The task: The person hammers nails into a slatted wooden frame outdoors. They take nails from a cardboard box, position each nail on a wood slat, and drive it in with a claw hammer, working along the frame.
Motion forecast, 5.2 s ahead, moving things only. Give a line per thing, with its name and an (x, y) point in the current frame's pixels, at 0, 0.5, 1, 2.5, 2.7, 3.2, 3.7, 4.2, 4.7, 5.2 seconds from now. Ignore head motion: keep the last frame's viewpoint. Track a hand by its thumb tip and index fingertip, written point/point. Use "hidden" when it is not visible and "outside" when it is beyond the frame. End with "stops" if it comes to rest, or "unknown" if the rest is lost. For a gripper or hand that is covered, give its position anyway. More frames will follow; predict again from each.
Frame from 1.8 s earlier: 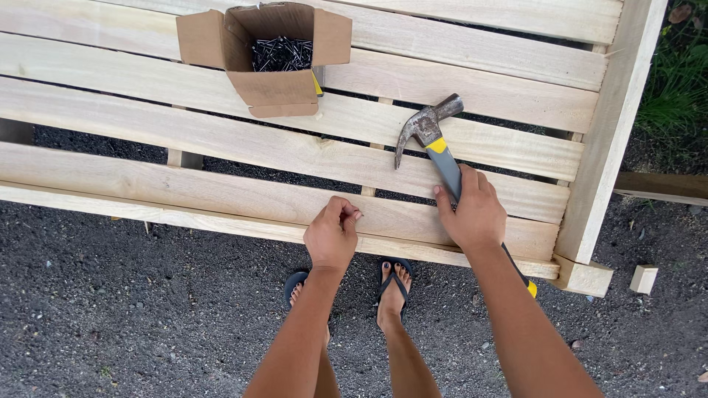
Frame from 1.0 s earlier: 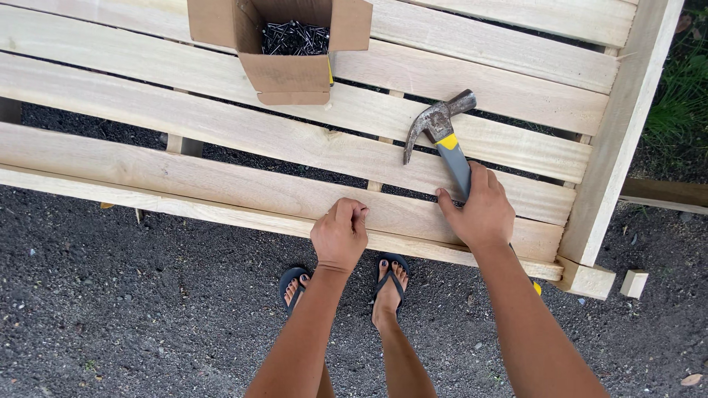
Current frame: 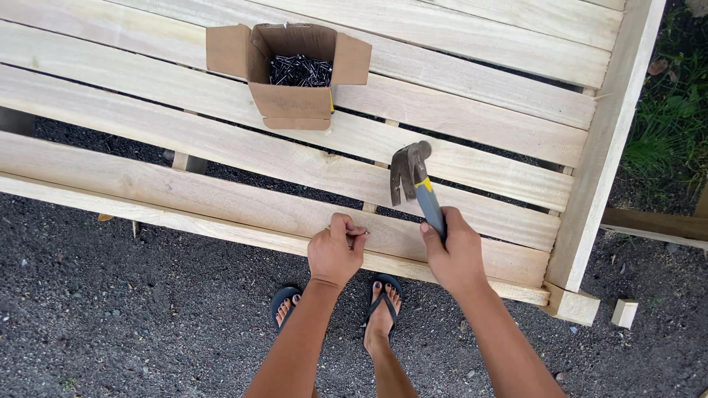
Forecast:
claw hammer with yellow, grey and black handle: (436, 219) (426, 276) (423, 289) (426, 316) (411, 291) (434, 301) (445, 326) (402, 289) (411, 292) (405, 275)
left hand: (370, 224)/(354, 214) (371, 224)/(354, 213) (372, 223)/(355, 209) (349, 224)/(356, 199) (350, 225)/(357, 199) (352, 224)/(358, 199) (352, 225)/(360, 198) (352, 227)/(359, 201) (348, 220)/(356, 191) (344, 225)/(350, 193)
right hand: (423, 219)/(433, 213) (415, 278)/(423, 283) (408, 289)/(422, 290) (413, 316)/(414, 311) (404, 301)/(409, 293) (421, 300)/(422, 298) (434, 308)/(433, 300) (394, 296)/(403, 301) (399, 289)/(407, 286) (399, 281)/(411, 286)

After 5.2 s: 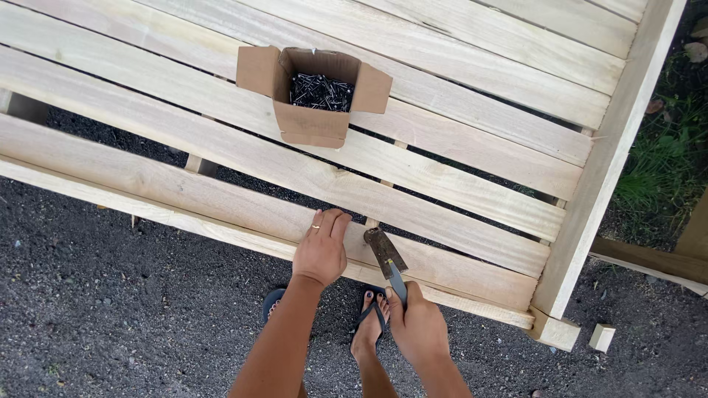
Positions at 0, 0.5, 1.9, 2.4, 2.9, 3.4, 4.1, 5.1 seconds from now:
claw hammer with yellow, grey and black handle: (399, 290) (453, 178) (463, 174) (463, 174) (463, 174) (463, 174) (463, 174) (442, 180)
left hand: (344, 236)/(353, 206) (335, 244)/(350, 215) (430, 252)/(444, 224) (424, 308)/(440, 248) (434, 303)/(454, 247) (306, 106)/(301, 99) (304, 107)/(299, 106) (388, 246)/(396, 242)
right hand: (392, 294)/(404, 299) (413, 165)/(425, 145) (434, 254)/(457, 243) (419, 307)/(451, 255) (426, 304)/(449, 252) (337, 199)/(344, 177) (361, 189)/(363, 174) (462, 206)/(469, 181)

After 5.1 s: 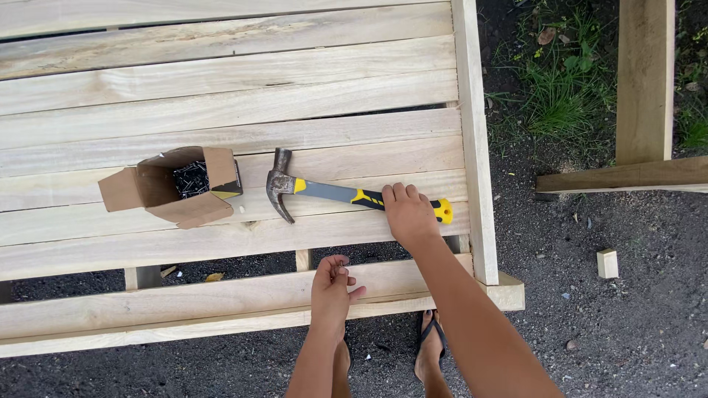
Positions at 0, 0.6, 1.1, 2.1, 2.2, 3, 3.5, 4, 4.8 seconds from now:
claw hammer with yellow, grey and black handle: (350, 196) (519, 286) (501, 337) (489, 343) (490, 345) (467, 336) (466, 338) (443, 357) (404, 348)
small metal nail: (335, 265) (427, 273) (455, 267) (455, 269) (459, 272) (456, 270) (457, 271) (454, 270) (448, 267)
left hand: (344, 268)/(351, 262) (425, 270)/(423, 266) (450, 266)/(449, 266) (447, 267)/(447, 268) (449, 268)/(448, 271) (444, 271)/(452, 270) (447, 270)/(454, 269) (419, 300)/(403, 247) (373, 301)/(379, 247)
right hand: (391, 206)/(386, 182) (475, 298)/(483, 288) (477, 331)/(475, 332) (467, 343)/(463, 349) (471, 349)/(464, 351) (453, 338)/(440, 349) (453, 338)/(440, 344) (429, 362)/(414, 362) (389, 345)/(373, 339)

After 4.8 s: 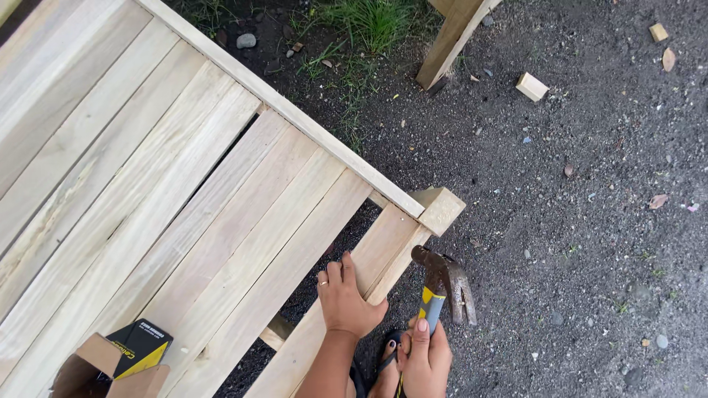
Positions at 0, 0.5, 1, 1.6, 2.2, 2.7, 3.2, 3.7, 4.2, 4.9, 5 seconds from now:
claw hammer with yellow, grey and black handle: (428, 316) (398, 300) (387, 284) (387, 283) (388, 312) (392, 317) (373, 291) (373, 280) (384, 295) (384, 275) (391, 281)
left hand: (383, 297)/(346, 253) (346, 284)/(331, 245) (332, 280)/(340, 247) (315, 284)/(346, 271) (315, 277)/(346, 265) (318, 242)/(329, 212) (315, 240)/(326, 209) (313, 246)/(325, 213) (314, 248)/(324, 213) (318, 244)/(330, 211) (319, 243)/(331, 208)
right hand: (424, 320)/(411, 326) (393, 301)/(379, 306) (379, 280)/(371, 293) (382, 279)/(372, 289) (384, 299)/(369, 302) (383, 313)/(371, 315) (369, 278)/(355, 284) (369, 281)/(353, 290) (377, 301)/(362, 303) (382, 272)/(366, 282) (389, 281)/(371, 288)

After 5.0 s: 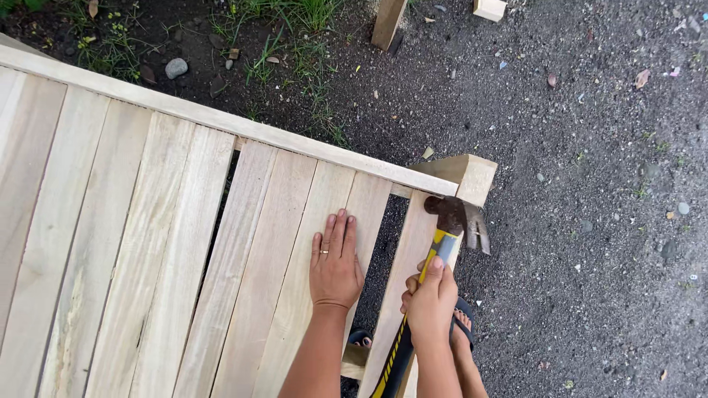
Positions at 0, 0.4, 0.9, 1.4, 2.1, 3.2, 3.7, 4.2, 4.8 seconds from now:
claw hammer with yellow, grey and black handle: (438, 261) (431, 258) (450, 270) (408, 276) (269, 289) stops
pale wooden slat: (357, 227) (357, 227) (357, 227) (357, 227) (357, 227) outside outside outside outside
left hand: (351, 251)/(350, 213) (353, 248)/(352, 211) (358, 242)/(357, 203) (356, 313)/(343, 285) outside outside outside outside outside
right hand: (438, 263)/(420, 275) (429, 254)/(414, 268) (458, 269)/(437, 281) (399, 291)/(410, 272) (282, 348)/(269, 356) outside/(314, 391) outside outside (253, 396)/(248, 389)

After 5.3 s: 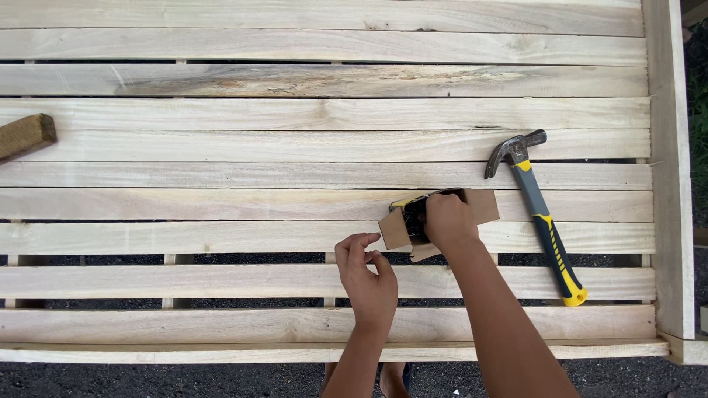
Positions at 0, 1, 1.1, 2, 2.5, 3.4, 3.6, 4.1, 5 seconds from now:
claw hammer with yellow, grey and black handle: (538, 208) (534, 207) (531, 206) (392, 336) (387, 328) (379, 327) (382, 327) (384, 322) (378, 325)
small metal nail: hidden (408, 241) (389, 254) (331, 271) (337, 272) stops
left hand: (375, 254)/(376, 236) (406, 245)/(407, 242) (388, 260)/(387, 253) (329, 271)/(328, 272) (331, 272)/(333, 273) (336, 268)/(330, 248) (338, 269)/(329, 248) (342, 269)/(335, 251) (339, 268)/(330, 259)
right hand: (430, 214)/(434, 212) (518, 204)/(541, 184) (516, 212)/(540, 196) (378, 338)/(377, 335) (373, 324)/(376, 330) (367, 325)/(374, 334) (370, 322)/(372, 331) (371, 318)/(378, 322) (368, 319)/(369, 330)

